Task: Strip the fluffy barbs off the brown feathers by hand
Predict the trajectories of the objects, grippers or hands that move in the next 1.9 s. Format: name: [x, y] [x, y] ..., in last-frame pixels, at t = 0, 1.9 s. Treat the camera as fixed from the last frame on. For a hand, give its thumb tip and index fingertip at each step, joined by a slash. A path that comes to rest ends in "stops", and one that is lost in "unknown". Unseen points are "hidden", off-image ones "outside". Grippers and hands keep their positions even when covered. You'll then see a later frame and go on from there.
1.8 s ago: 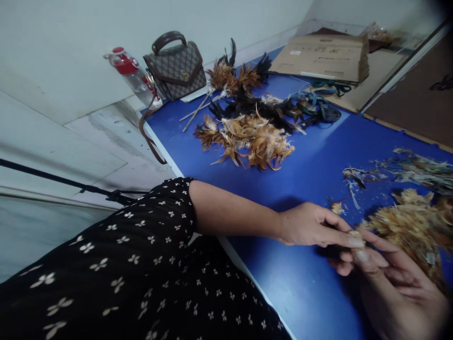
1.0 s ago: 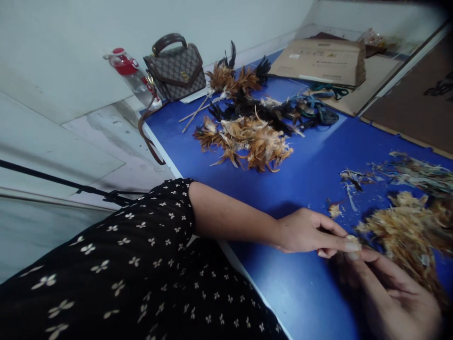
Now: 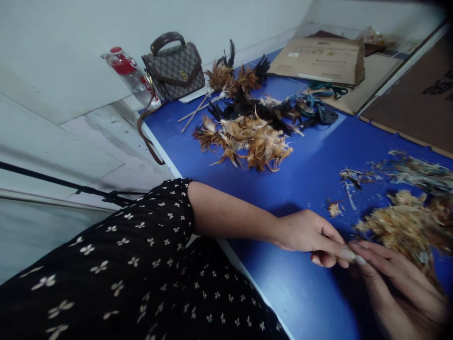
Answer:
left hand: [380, 274]/[347, 265] [376, 257]/[357, 250]
right hand: [359, 268]/[354, 252] [361, 264]/[359, 264]

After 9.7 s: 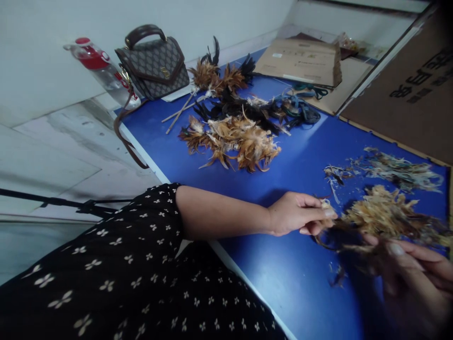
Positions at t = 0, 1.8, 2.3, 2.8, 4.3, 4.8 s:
small bunch of brown feathers: [327, 223] [333, 230] [329, 201] [333, 261] [332, 234] [332, 246]
left hand: [352, 218]/[331, 223] [356, 236]/[344, 239] [342, 185]/[343, 198] [358, 277]/[341, 270] [349, 224]/[346, 225] [358, 243]/[343, 244]

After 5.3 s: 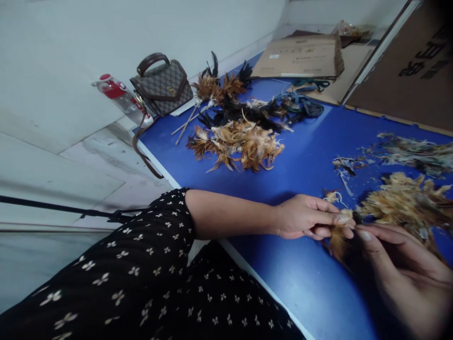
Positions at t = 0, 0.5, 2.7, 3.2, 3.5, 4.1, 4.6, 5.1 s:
small bunch of brown feathers: [340, 232] [335, 245] [322, 212] [321, 242] [320, 242] [324, 239] [323, 238] [323, 232]
left hand: [365, 223]/[355, 229] [370, 247]/[348, 245] [357, 194]/[339, 202] [370, 243]/[345, 241] [375, 250]/[345, 241] [374, 243]/[350, 236] [370, 234]/[346, 232] [369, 224]/[343, 227]

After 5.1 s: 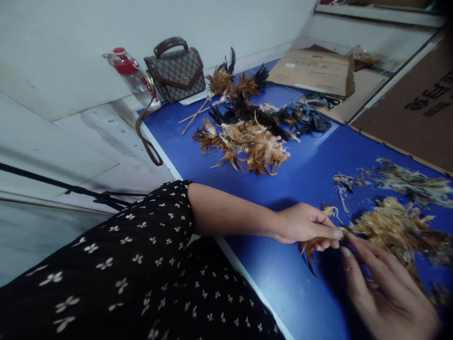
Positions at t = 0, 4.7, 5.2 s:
small bunch of brown feathers: [317, 244] [326, 207] [327, 232]
left hand: [364, 242]/[337, 242] [351, 194]/[343, 207] [358, 228]/[341, 229]
right hand: [342, 258]/[352, 242] [376, 237]/[379, 229] unknown

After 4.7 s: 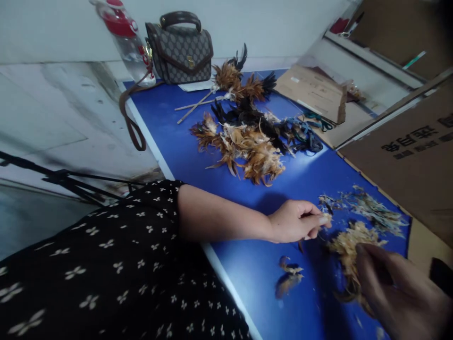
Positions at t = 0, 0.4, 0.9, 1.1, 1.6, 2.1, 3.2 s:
small bunch of brown feathers: [315, 228] [310, 250] [301, 263] [298, 271] [301, 267] [293, 259] [302, 258]
left hand: [340, 221]/[328, 229] [338, 250]/[323, 249] [328, 270]/[312, 263] [314, 280]/[305, 275] [341, 284]/[321, 269] [312, 258]/[308, 259] [335, 259]/[322, 253]

